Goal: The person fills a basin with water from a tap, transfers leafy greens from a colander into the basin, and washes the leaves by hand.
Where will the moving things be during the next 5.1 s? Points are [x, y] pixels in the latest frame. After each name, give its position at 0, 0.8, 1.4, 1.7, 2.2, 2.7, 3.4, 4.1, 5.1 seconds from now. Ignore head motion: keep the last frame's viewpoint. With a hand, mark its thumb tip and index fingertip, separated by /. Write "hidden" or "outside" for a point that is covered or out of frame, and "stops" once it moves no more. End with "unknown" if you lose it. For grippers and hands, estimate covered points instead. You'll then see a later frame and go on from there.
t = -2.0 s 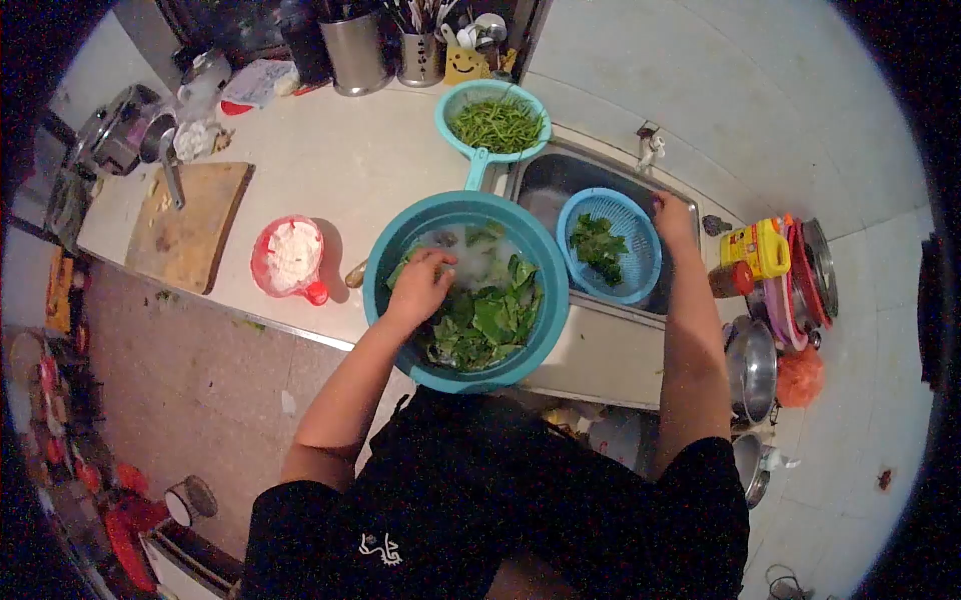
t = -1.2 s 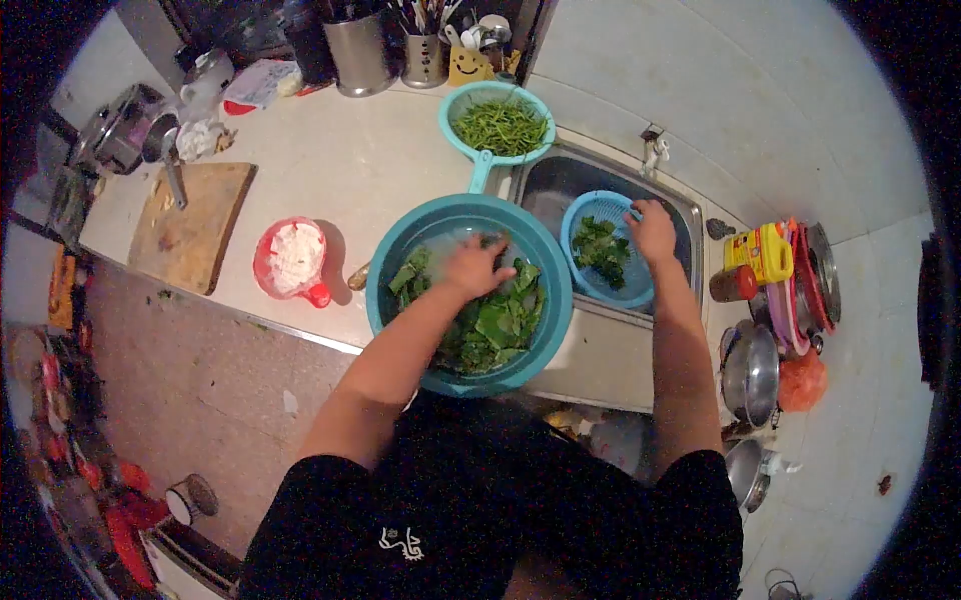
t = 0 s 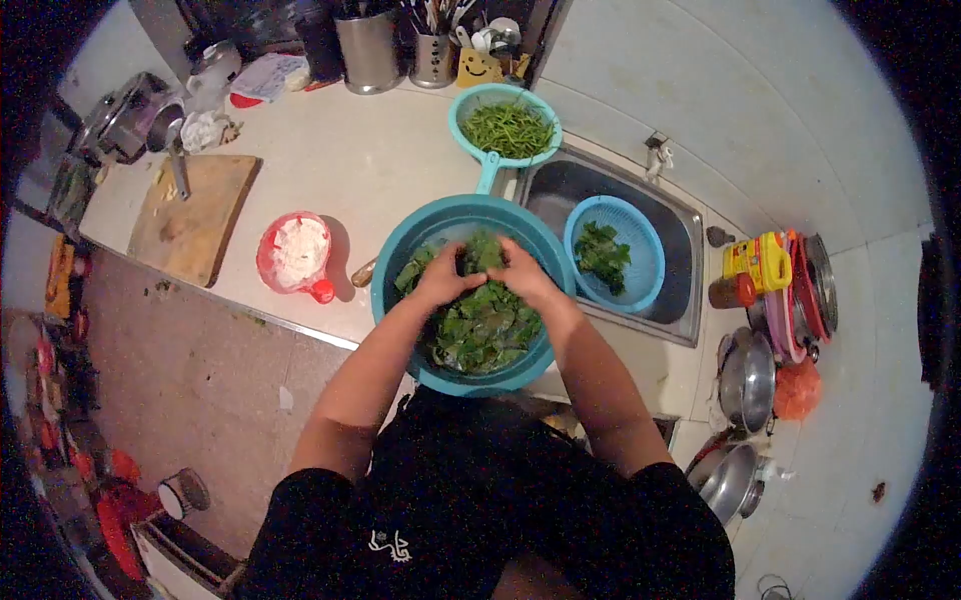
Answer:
bunch of leafy greens: [480, 258] [471, 262] [467, 272] [467, 269] [470, 262] [474, 261] [468, 270] [461, 264] [462, 264]
left hand: [482, 274]/[464, 249] [478, 266]/[474, 255] [457, 245]/[444, 247] [470, 268]/[453, 246] [466, 251]/[454, 246] [466, 253]/[454, 244] [461, 283]/[462, 262] [462, 266]/[447, 245] [452, 246]/[465, 240]
right hand: [486, 259]/[489, 247] [483, 276]/[477, 251] [491, 281]/[497, 270] [486, 275]/[477, 252] [471, 268]/[483, 259] [483, 254]/[492, 248] [471, 279]/[478, 254] [474, 271]/[467, 250] [470, 264]/[471, 248]

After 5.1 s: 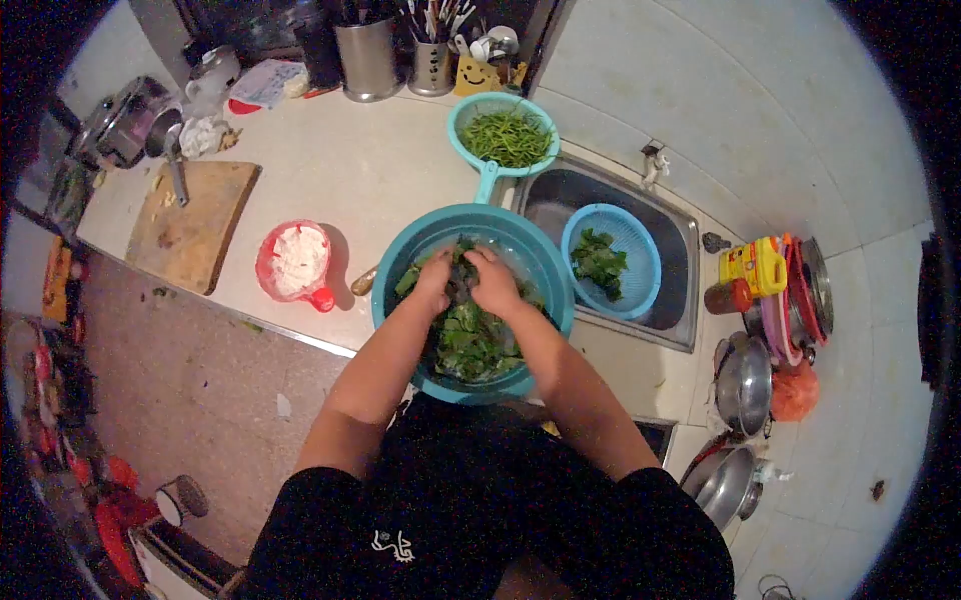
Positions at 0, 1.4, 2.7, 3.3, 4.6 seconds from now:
bunch of leafy greens: [461, 273] [464, 278] [495, 254] [485, 275] [600, 261]
left hand: [451, 255]/[464, 249] [458, 262]/[453, 246] [467, 249]/[493, 257] [448, 242]/[487, 258] [504, 325]/[520, 295]
right hand: [469, 273]/[470, 257] [477, 282]/[462, 264] [500, 239]/[501, 223] [487, 288]/[480, 263] [660, 250]/[667, 235]

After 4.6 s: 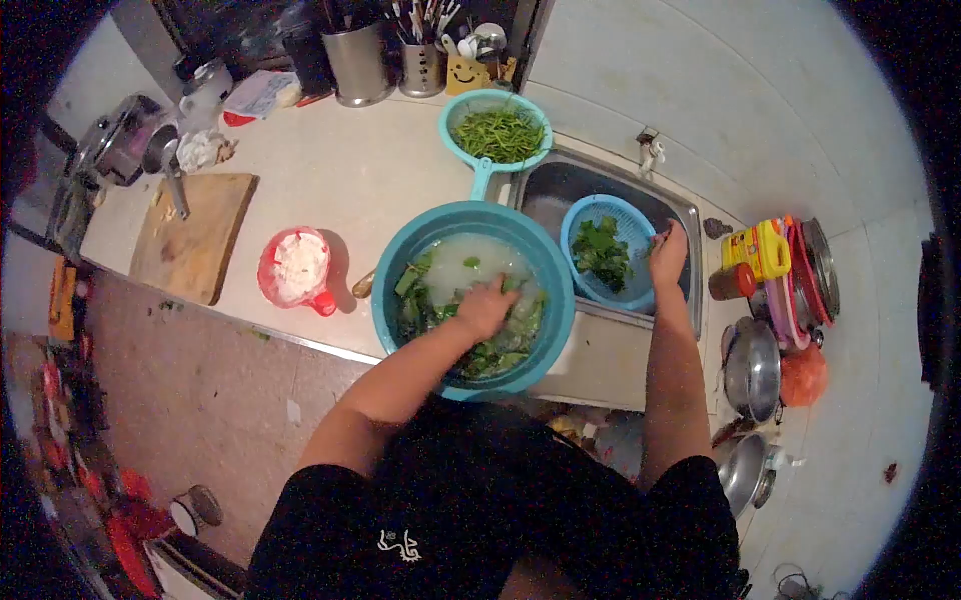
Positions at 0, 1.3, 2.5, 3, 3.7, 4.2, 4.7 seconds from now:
left hand: [505, 320]/[520, 290] [453, 276]/[450, 267] [464, 276]/[450, 264] [459, 271]/[454, 259] [465, 251]/[451, 262] [460, 272]/[459, 251] [471, 263]/[478, 251]
right hand: [659, 238]/[666, 222] [487, 270]/[492, 262] [484, 277]/[489, 264] [487, 278]/[483, 258] [476, 265]/[488, 258] [492, 272]/[494, 255] [475, 275]/[471, 245]

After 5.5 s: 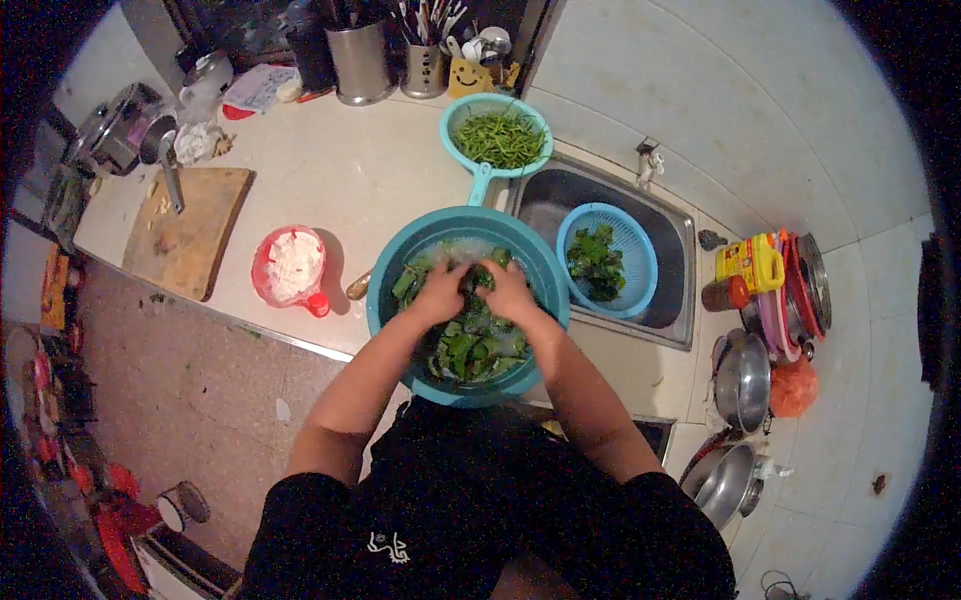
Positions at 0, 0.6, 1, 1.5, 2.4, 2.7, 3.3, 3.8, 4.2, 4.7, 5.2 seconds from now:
bunch of leafy greens: [475, 280] [465, 275] [479, 276] [477, 282] [482, 269] [472, 285] [475, 266] [494, 262] [521, 242] [481, 263] [608, 221]
left hand: [463, 289]/[469, 260] [454, 257]/[471, 262] [464, 269]/[470, 262] [460, 289]/[468, 268] [458, 252]/[460, 250] [457, 294]/[460, 271] [452, 233]/[485, 244] [444, 241]/[474, 254] [443, 260]/[455, 263] [447, 262]/[457, 263] [443, 262]/[448, 260]
right hand: [482, 289]/[484, 263] [468, 282]/[472, 247] [492, 261]/[502, 250] [492, 294]/[482, 261] [497, 276]/[495, 250] [487, 293]/[486, 268] [456, 282]/[479, 240] [484, 264]/[493, 242] [504, 219]/[522, 203] [473, 267]/[481, 245] [599, 214]/[615, 192]

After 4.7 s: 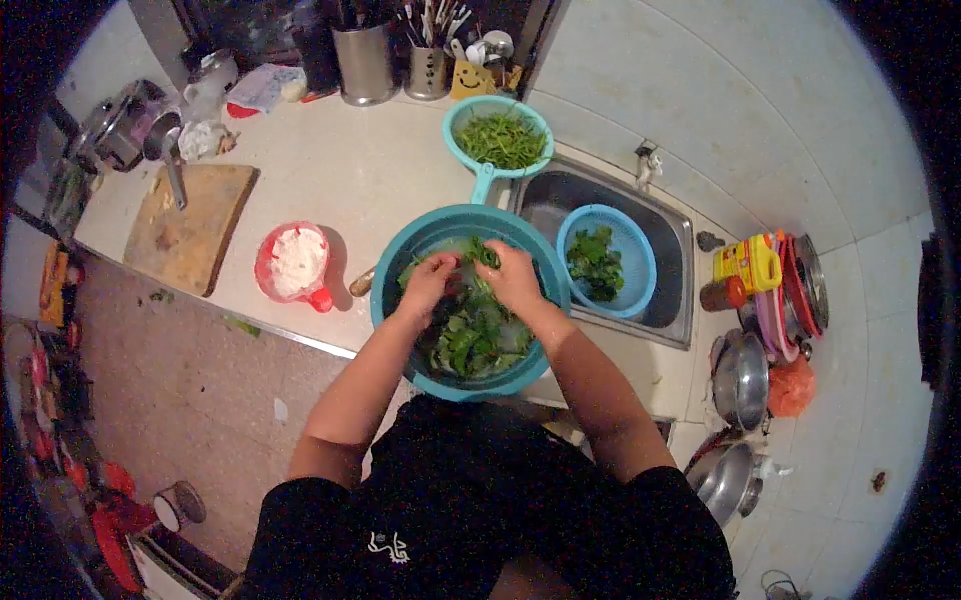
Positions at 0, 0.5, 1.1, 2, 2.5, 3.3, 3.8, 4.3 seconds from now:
bunch of leafy greens: [483, 259] [609, 218] [596, 261] stops
left hand: [450, 258]/[460, 260] [446, 258]/[451, 256] [454, 264]/[458, 260] [486, 264]/[478, 242] [495, 304]/[503, 287] [463, 316]/[462, 269] [464, 252]/[474, 255] [461, 266]/[454, 248]
right hand: [477, 262]/[485, 241] [600, 210]/[615, 190] [653, 234]/[654, 212] [663, 224]/[667, 212] [663, 218]/[662, 211] [473, 312]/[467, 259] [471, 267]/[477, 248] [482, 277]/[483, 259]

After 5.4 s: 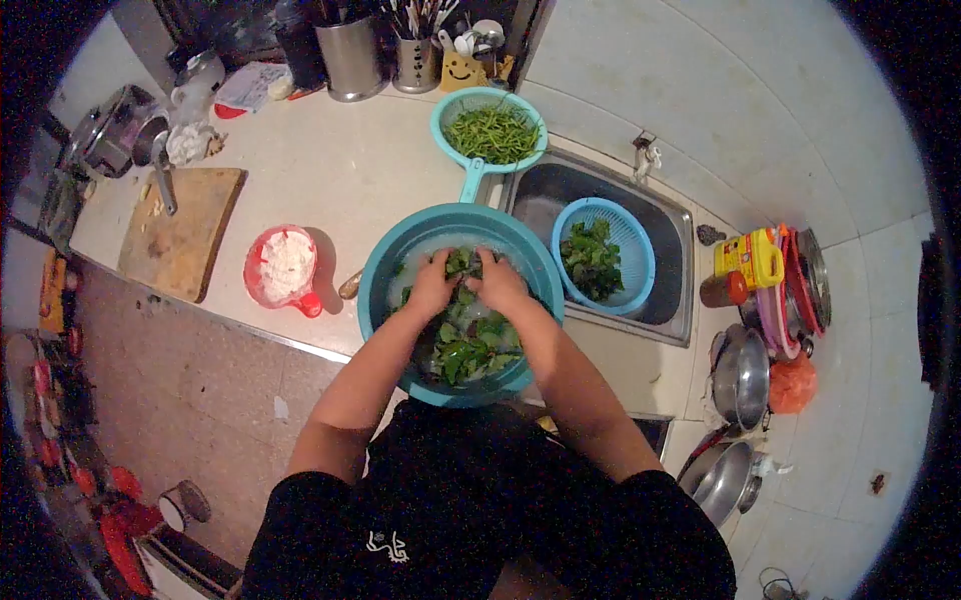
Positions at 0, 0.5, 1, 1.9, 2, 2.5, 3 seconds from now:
left hand: [459, 277]/[446, 254] [449, 254]/[454, 259] [459, 258]/[459, 259] [446, 266]/[462, 266] [453, 269]/[467, 268] [449, 276]/[455, 255] [457, 251]/[465, 246]
right hand: [471, 281]/[483, 253] [451, 285]/[459, 248] [465, 272]/[465, 256] [458, 281]/[465, 252] [461, 275]/[470, 255] [472, 277]/[486, 254] [468, 261]/[476, 243]

